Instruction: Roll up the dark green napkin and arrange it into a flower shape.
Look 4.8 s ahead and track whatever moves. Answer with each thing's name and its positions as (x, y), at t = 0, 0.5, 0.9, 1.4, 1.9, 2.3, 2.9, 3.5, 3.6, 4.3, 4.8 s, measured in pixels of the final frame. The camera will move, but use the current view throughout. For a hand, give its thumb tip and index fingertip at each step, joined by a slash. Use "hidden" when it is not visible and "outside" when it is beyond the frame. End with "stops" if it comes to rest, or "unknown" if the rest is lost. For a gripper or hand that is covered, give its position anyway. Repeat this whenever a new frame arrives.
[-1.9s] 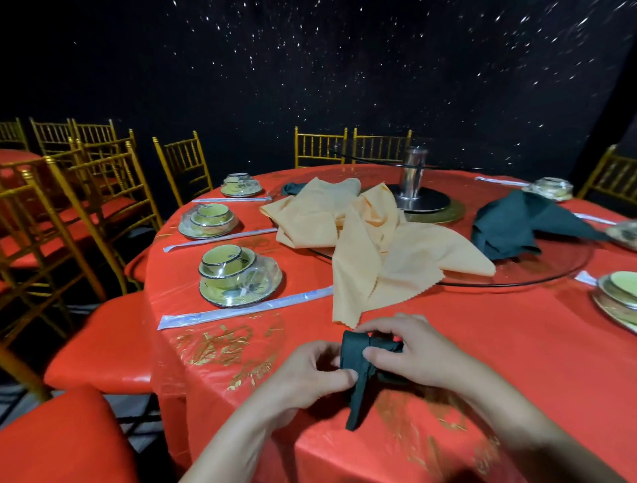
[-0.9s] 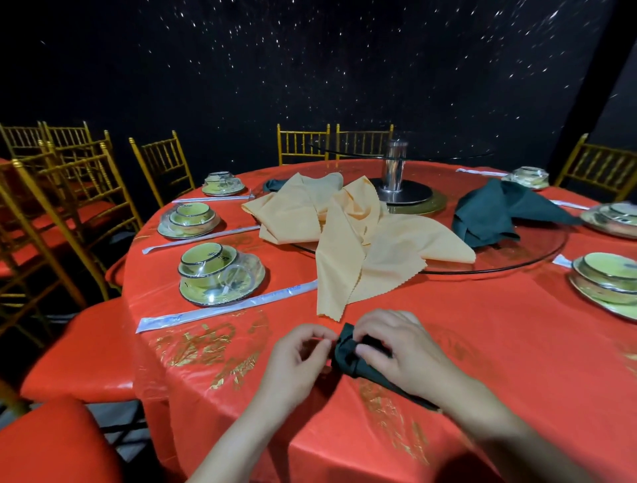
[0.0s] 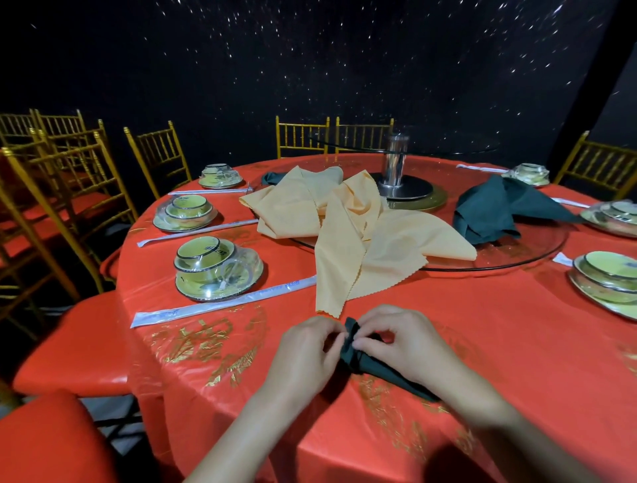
dark green napkin: (366, 362) (359, 358) (367, 368) (364, 369) (354, 361) (356, 363) (344, 329) (327, 340) (326, 343) (331, 355) (339, 362)
left hand: (344, 335)/(347, 335) (345, 334)/(344, 334) (339, 338)/(344, 331) (337, 344)/(339, 322) (340, 348)/(346, 321) (350, 356)/(347, 316) (341, 361)/(309, 340) (330, 373)/(317, 327) (331, 374)/(313, 320) (304, 315)/(316, 321) (342, 318)/(338, 326)
right hand: (352, 344)/(352, 343) (355, 343)/(355, 334) (348, 323)/(342, 312) (342, 327)/(343, 316) (348, 328)/(344, 320) (347, 325)/(343, 316) (358, 371)/(365, 366) (328, 370)/(349, 355) (334, 347)/(355, 332) (338, 322)/(356, 338) (342, 337)/(347, 336)

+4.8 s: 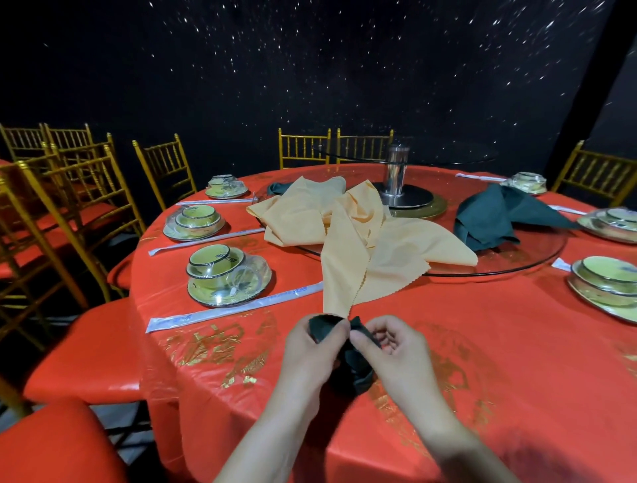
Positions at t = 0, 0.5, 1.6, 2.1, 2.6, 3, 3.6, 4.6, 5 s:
dark green napkin: (349, 362) (354, 352) (363, 363) (360, 357) (362, 341) (370, 349) (380, 358) (357, 368) (359, 371)
left hand: (351, 321)/(347, 328) (322, 319)/(325, 303) (348, 356)/(351, 335) (343, 366)/(340, 334) (357, 367)/(355, 322) (373, 381)/(350, 314) (377, 376)/(355, 322) (370, 395)/(343, 328) (360, 392)/(356, 335)
right hand: (351, 339)/(357, 337) (364, 318)/(373, 311) (368, 338)/(360, 331) (375, 339)/(382, 322) (352, 345)/(361, 351) (379, 351)/(404, 367) (372, 293)/(391, 318) (355, 388)/(344, 353) (368, 393)/(355, 352)

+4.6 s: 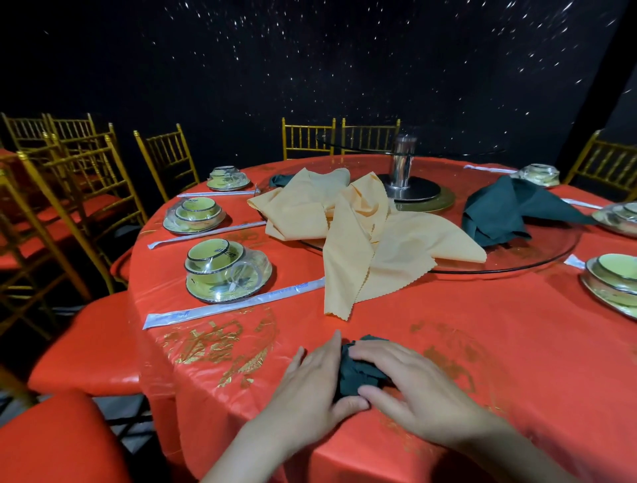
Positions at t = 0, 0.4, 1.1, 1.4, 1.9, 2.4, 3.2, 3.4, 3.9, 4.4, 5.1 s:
dark green napkin: (358, 370) (360, 373) (355, 365) (340, 361) (333, 370) (361, 377) (360, 365) (363, 366) (363, 352) (302, 275) (223, 180)
left hand: (371, 398)/(344, 327) (361, 395)/(358, 335) (342, 344)/(338, 358) (322, 345)/(322, 343) (310, 344)/(311, 334) (342, 380)/(365, 358) (345, 349)/(330, 340) (349, 350)/(327, 337) (350, 331)/(334, 319) (288, 265)/(290, 267) (212, 172)/(213, 175)
right hand: (356, 392)/(344, 355) (369, 396)/(356, 353) (363, 350)/(346, 331) (331, 374)/(328, 327) (344, 382)/(322, 343) (355, 391)/(349, 327) (382, 355)/(392, 358) (382, 335)/(393, 350) (365, 333)/(379, 306) (308, 250)/(322, 247) (223, 167)/(236, 177)

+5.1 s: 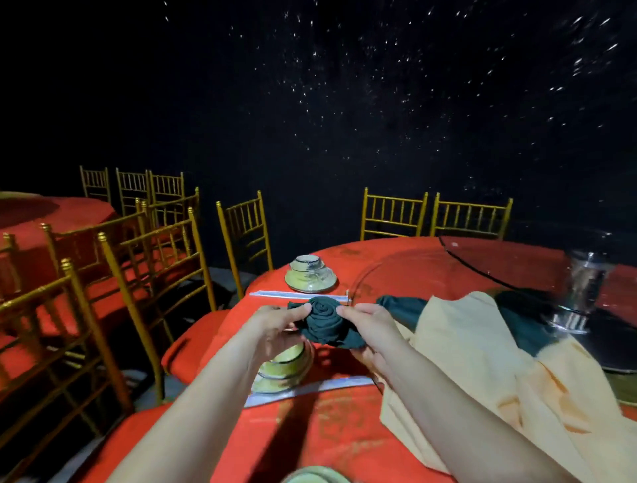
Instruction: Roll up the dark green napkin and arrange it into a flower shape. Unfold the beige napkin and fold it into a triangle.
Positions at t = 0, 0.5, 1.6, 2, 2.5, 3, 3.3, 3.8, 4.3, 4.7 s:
dark green napkin: (324, 321) (306, 305) (297, 306) stops
beige napkin: (567, 423) (567, 423) (567, 423) (567, 423) (567, 423) (585, 481) outside outside outside outside
left hand: (311, 308)/(310, 313) (297, 295)/(290, 295) (339, 312)/(327, 305) (423, 437)/(393, 404) outside outside outside outside outside outside
right hand: (327, 303)/(338, 308) (308, 296)/(322, 298) (343, 339)/(353, 307) outside/(598, 458) outside outside outside unknown

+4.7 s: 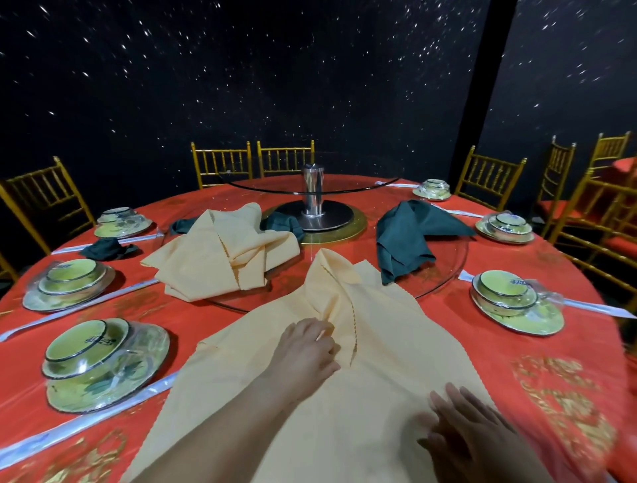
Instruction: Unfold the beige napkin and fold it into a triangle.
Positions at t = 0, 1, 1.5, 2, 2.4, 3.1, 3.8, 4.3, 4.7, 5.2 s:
beige napkin: (343, 383) (305, 316) (310, 328) (317, 346) (312, 355) (314, 361) (278, 328) stops
left hand: (339, 365)/(334, 348) (215, 227)/(215, 226) unknown
right hand: (424, 430)/(430, 427) (378, 273)/(386, 264) unknown

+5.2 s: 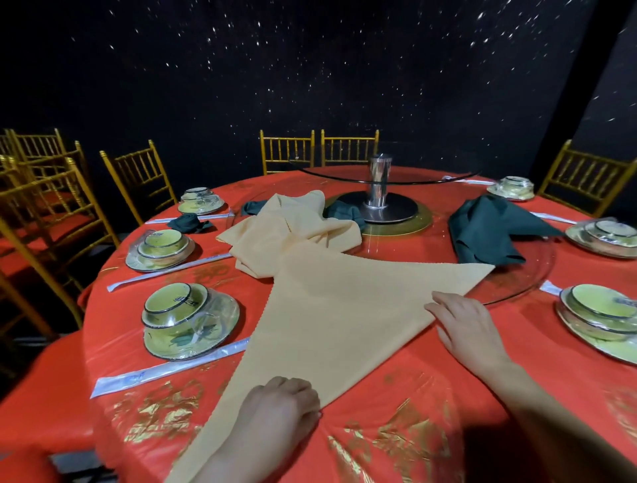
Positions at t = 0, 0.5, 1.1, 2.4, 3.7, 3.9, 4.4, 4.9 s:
beige napkin: (333, 314) (372, 354) (386, 383) (395, 372) (384, 376) (390, 373) stops
left hand: (318, 420)/(307, 418) (297, 440)/(300, 438) (327, 441)/(332, 386) (382, 468)/(373, 428) (450, 408)/(439, 375) (467, 411)/(464, 375) (493, 428)/(465, 373) (488, 425)/(463, 371)
right hand: (444, 335)/(433, 312) (501, 389)/(492, 383) (542, 451)/(501, 401) (448, 450)/(436, 407) (476, 470)/(465, 405) (504, 467)/(477, 392) (542, 407)/(561, 380) (618, 409)/outside

